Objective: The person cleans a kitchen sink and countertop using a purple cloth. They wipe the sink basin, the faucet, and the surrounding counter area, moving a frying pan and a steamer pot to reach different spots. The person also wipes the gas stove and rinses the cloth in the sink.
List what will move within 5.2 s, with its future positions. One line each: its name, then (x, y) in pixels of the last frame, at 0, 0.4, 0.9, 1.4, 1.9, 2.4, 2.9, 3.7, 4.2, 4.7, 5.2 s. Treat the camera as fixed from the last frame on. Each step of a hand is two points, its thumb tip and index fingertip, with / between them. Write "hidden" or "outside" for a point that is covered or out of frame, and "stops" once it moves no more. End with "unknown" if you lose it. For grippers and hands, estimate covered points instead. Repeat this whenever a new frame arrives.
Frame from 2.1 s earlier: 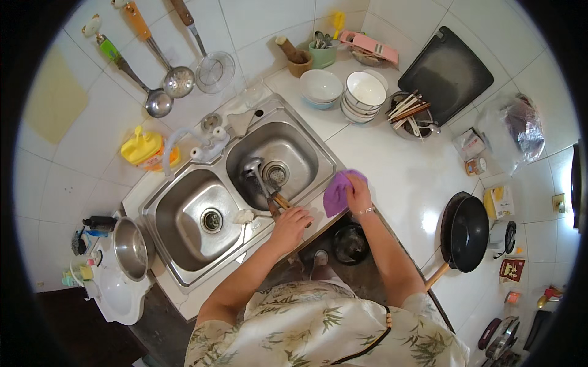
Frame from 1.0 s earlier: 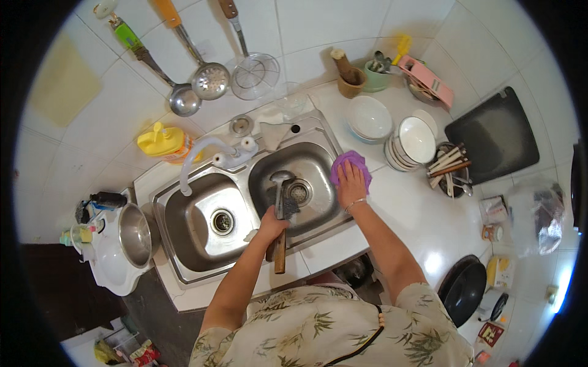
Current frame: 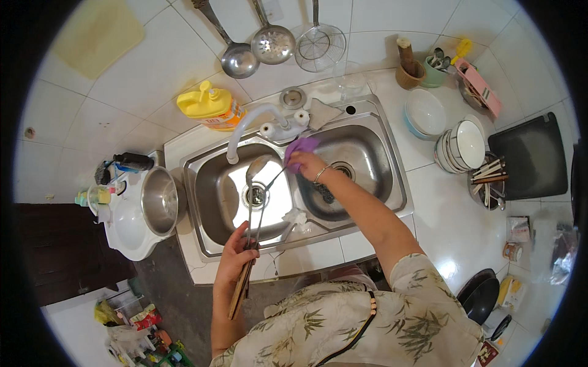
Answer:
purple cloth: (300, 151) (358, 218) (348, 227) (353, 220) (352, 149) (335, 154) (335, 154) (317, 189) (320, 156) (372, 190) (315, 193)
wooden-handled ladle and spatula: (253, 229) (244, 233) (254, 230) (259, 230) (259, 228) (261, 221) (262, 220) (258, 214) (262, 209) (258, 218) (246, 239)
steel wool scrubber: (323, 191) (323, 191) (323, 191) (323, 191) (323, 191) (322, 183) (332, 118) (324, 108) stops
left hand: (257, 253)/(248, 223) (248, 248)/(241, 223) (258, 245)/(251, 217) (263, 248)/(254, 219) (264, 258)/(254, 226) (267, 252)/(256, 221) (266, 252)/(256, 221) (263, 243)/(253, 214) (267, 242)/(257, 214) (264, 250)/(255, 220) (251, 266)/(243, 237)
right hand: (298, 166)/(288, 163) (359, 211)/(355, 208) (350, 226)/(342, 216) (358, 220)/(355, 213) (353, 150)/(362, 142) (327, 193)/(330, 180) (341, 128)/(343, 114) (320, 204)/(318, 194) (327, 171)/(319, 161) (367, 192)/(368, 186) (314, 185)/(309, 189)

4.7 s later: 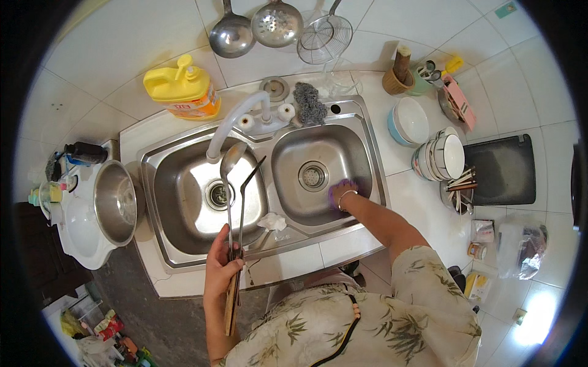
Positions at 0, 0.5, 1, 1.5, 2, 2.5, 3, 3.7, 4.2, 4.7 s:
purple cloth: (343, 192) (287, 196) (321, 161) (300, 202) (265, 179) (266, 173) (407, 180) (353, 155) (342, 210) (366, 269)
wooden-handled ladle and spatula: (235, 229) (221, 251) (209, 246) (220, 243) (210, 258) (205, 277) (309, 209) (308, 197) (315, 206) (315, 206)
small crumpled white rag: (272, 222) (272, 222) (272, 222) (272, 222) (272, 222) (272, 222) (272, 222) (272, 222) (255, 222) hidden
left hand: (242, 265)/(228, 229) (228, 282)/(214, 248) (216, 272)/(201, 239) (225, 272)/(211, 239) (219, 282)/(200, 251) (218, 301)/(197, 269) (313, 225)/(300, 194) (313, 219)/(300, 199) (308, 233)/(302, 213) (306, 247)/(306, 231)
right hand: (336, 193)/(337, 187) (285, 187)/(278, 191) (324, 156)/(323, 153) (295, 207)/(290, 196) (268, 169)/(251, 157) (280, 163)/(275, 154) (418, 175)/(412, 157) (346, 159)/(345, 153) (351, 214)/(350, 205) (382, 275)/(379, 268)

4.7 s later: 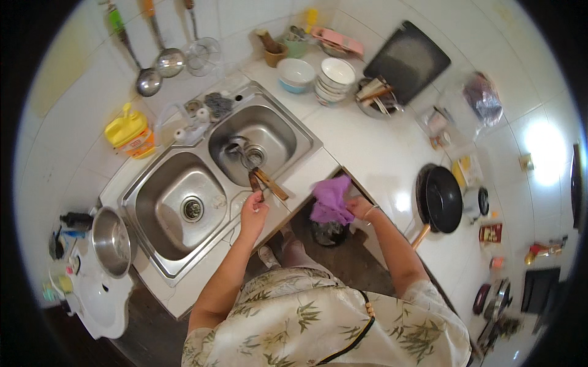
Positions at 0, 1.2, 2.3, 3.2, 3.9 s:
purple cloth: (332, 200) (330, 150) (322, 128) (303, 112) (273, 82)
nested white and blue bowls: (295, 75) (295, 75) (295, 75) (237, 119) (232, 136)
left hand: (266, 205)/(261, 192) (281, 177)/(277, 166) (287, 89)/(278, 96) (234, 142)/(248, 135) (232, 163)/(244, 161)
right hand: (353, 200)/(347, 197) (324, 163)/(332, 148) (315, 149)/(319, 133) (291, 132)/(297, 114) (264, 92)/(263, 82)

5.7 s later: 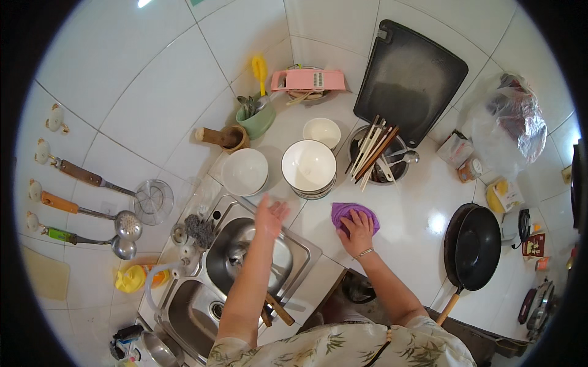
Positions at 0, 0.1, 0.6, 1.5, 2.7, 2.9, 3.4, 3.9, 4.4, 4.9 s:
purple cloth: (355, 218) (359, 221) (359, 221) (329, 172) (407, 255) (410, 236) (410, 239) (409, 234) (403, 202) (444, 181)
stack of dark-rimmed white bowls: (309, 169) (309, 169) (290, 153) (280, 142) stops
steel bowl of chopsticks and spoons: (379, 153) (379, 153) (379, 153) (379, 153) (379, 153) (379, 153) (374, 154) (339, 178) (335, 186) (373, 170)
left hand: (263, 195)/(268, 197) (287, 197)/(287, 197) (282, 176)/(285, 175) (274, 209)/(268, 201) (350, 232)/(346, 228) (366, 207)/(361, 205) (369, 176)/(371, 177) (332, 201)/(334, 198) (323, 214)/(330, 214) (353, 200)/(358, 201)
right hand: (341, 229)/(344, 209) (335, 209)/(343, 191) (317, 167)/(317, 162) (314, 191)/(314, 173) (392, 266)/(397, 250) (393, 247)/(398, 231) (395, 253)/(400, 235) (394, 249)/(398, 232) (387, 215)/(387, 199) (430, 191)/(434, 178)

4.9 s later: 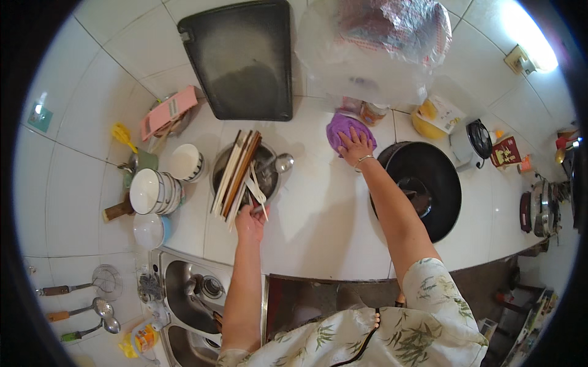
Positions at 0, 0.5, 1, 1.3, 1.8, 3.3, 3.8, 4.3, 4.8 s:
purple cloth: (350, 135) (335, 230) (342, 199) (359, 245) (354, 267) (421, 251) (440, 240) (475, 248) (458, 190)
steel bowl of chopsticks and spoons: (245, 172) (251, 161) stops
left hand: (249, 205)/(256, 203) (284, 218)/(284, 212) (360, 210)/(360, 189) (366, 262)/(375, 244) (350, 284)/(360, 269) (329, 287)/(329, 275) (337, 287)/(336, 275) (388, 268)/(385, 255) (388, 281)/(379, 267)
right hand: (338, 153)/(338, 137) (329, 252)/(329, 234) (408, 259)/(407, 249) (425, 265)/(424, 258) (427, 275)/(425, 269) (425, 264)/(431, 253) (429, 253)/(434, 237) (461, 255)/(467, 244) (450, 200)/(451, 185)

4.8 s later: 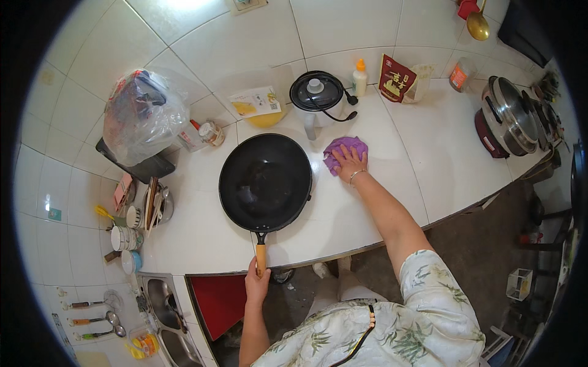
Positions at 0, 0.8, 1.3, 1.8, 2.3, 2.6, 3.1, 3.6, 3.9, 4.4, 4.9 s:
purple cloth: (345, 155) (343, 188) (341, 149) (378, 162) (373, 181) (369, 186) (316, 142) (298, 134) (343, 165) (326, 272) (385, 214)
small white electric pot with dark lid: (317, 99) (317, 99) (317, 99) (317, 99) (317, 99) (327, 98) stops
left hand: (269, 270)/(257, 258) (250, 262)/(238, 252) (297, 235)/(291, 223) (333, 213)/(327, 201) (375, 191)/(371, 175) (377, 198)/(370, 178) (315, 144)/(311, 140) (308, 141)/(306, 138) (351, 177)/(348, 171) (323, 278)/(319, 272) (362, 224)/(365, 217)
right hand: (336, 170)/(334, 154) (342, 203)/(334, 188) (342, 161)/(333, 149) (381, 181)/(372, 167) (317, 154)/(307, 139) (330, 146)/(324, 129) (374, 155)/(370, 138) (390, 191)/(387, 184) (400, 195)/(396, 189) (426, 223)/(420, 220) (429, 218)/(425, 215)

